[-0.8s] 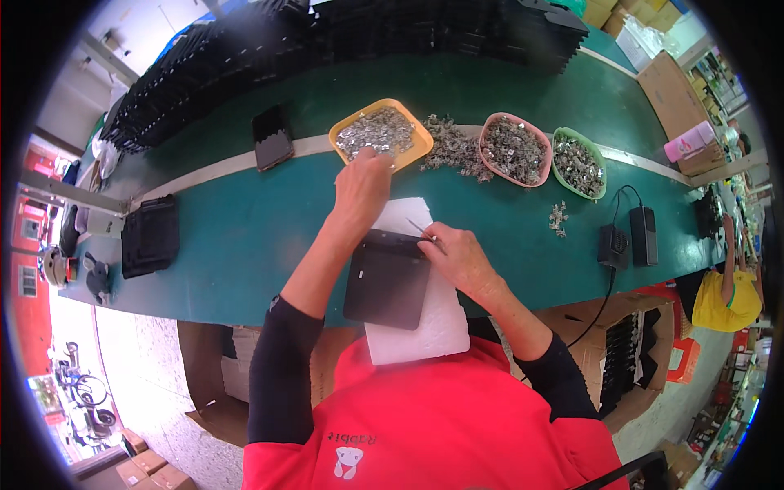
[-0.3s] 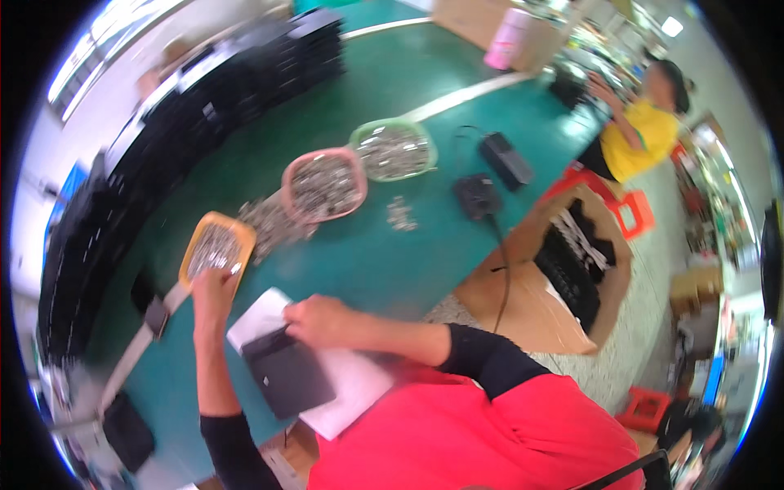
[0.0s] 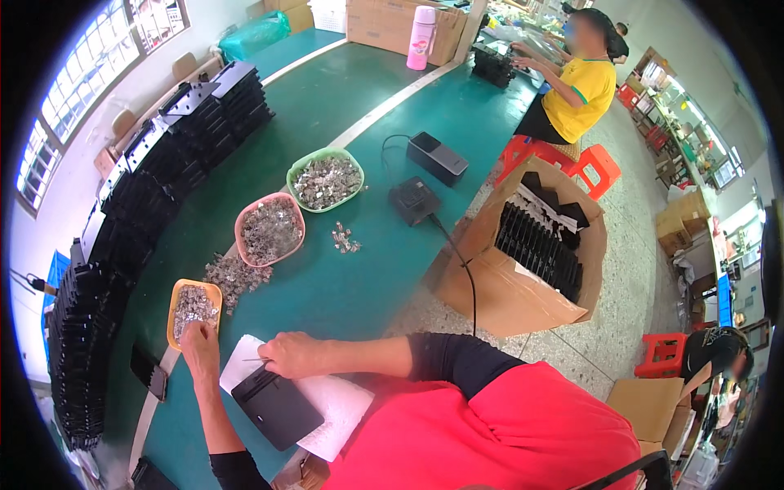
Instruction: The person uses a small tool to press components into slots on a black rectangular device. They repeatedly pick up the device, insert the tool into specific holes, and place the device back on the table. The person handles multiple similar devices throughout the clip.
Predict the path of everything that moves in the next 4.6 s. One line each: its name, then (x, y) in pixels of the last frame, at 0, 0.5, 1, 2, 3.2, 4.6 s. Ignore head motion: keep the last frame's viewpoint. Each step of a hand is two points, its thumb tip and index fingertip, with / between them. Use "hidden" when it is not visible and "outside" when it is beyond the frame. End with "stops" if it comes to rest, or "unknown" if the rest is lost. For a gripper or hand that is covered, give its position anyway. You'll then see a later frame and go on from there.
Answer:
small awl with wooden handle: (261, 360) (244, 330) (262, 359) (273, 351) (267, 371) (257, 394)
small metal clip: hidden (240, 352) (258, 375) (247, 404) hidden hidden
left hand: (203, 327)/(202, 328) (234, 362)/(231, 354) (265, 387)/(255, 378) (246, 407)/(248, 409) (248, 406)/(249, 410) (251, 403)/(251, 407)
right hand: (271, 368)/(273, 362) (248, 344)/(254, 354) (263, 378)/(266, 380) (276, 367)/(278, 358) (270, 383)/(277, 376) (271, 390)/(273, 390)

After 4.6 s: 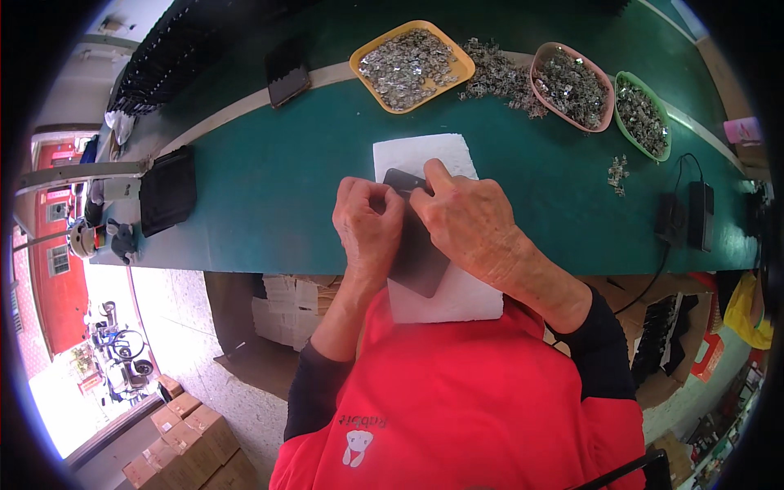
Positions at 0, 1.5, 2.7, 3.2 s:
left hand: (387, 190)/(383, 194) (398, 209)/(384, 185) (401, 201)/(386, 178) (404, 202)/(392, 177)

